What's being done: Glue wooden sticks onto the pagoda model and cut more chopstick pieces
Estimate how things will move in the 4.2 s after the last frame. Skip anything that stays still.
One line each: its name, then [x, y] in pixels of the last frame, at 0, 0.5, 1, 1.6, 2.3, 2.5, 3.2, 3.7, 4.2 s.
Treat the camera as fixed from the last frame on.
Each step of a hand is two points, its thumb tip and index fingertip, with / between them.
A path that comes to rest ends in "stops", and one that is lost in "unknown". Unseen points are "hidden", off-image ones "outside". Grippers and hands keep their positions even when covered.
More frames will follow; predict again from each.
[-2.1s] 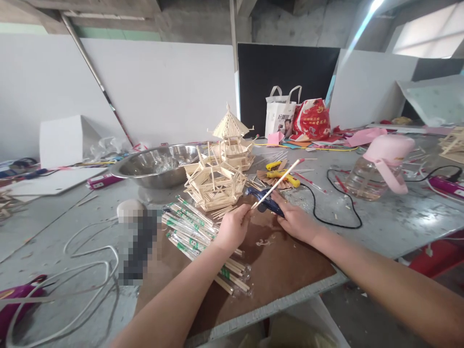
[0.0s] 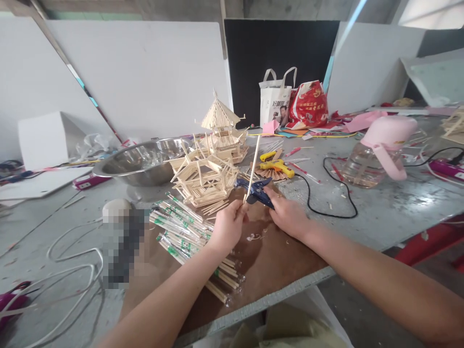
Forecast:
bare wooden chopstick: [254, 167] [247, 169] [248, 171] [241, 175] [247, 199] [248, 206] [265, 203] [246, 199] [245, 210]
left hand: [247, 207]/[247, 221] [243, 207]/[243, 220] [240, 207]/[240, 218] [242, 203]/[243, 214] [240, 209]/[238, 221] [237, 214]/[236, 220] [239, 214]/[237, 219] [241, 206]/[240, 214] [245, 213]/[247, 222]
right hand: [274, 207]/[265, 188] [273, 208]/[263, 188] [271, 209]/[262, 189] [273, 209]/[261, 191] [248, 200]/[245, 197] [249, 207]/[249, 205] [252, 207]/[255, 210] [253, 202]/[243, 199] [248, 215]/[245, 213]

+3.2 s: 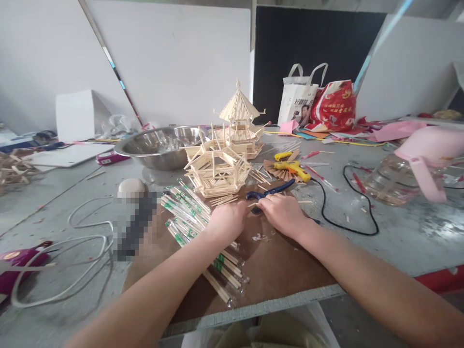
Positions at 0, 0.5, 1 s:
bare wooden chopstick: [276, 203] [257, 196] [255, 207]
left hand: [248, 210]/[244, 215] [251, 202]/[249, 211] [255, 210]/[255, 219]
right hand: [262, 205]/[264, 209] [263, 200]/[253, 195] [257, 212]/[253, 210]

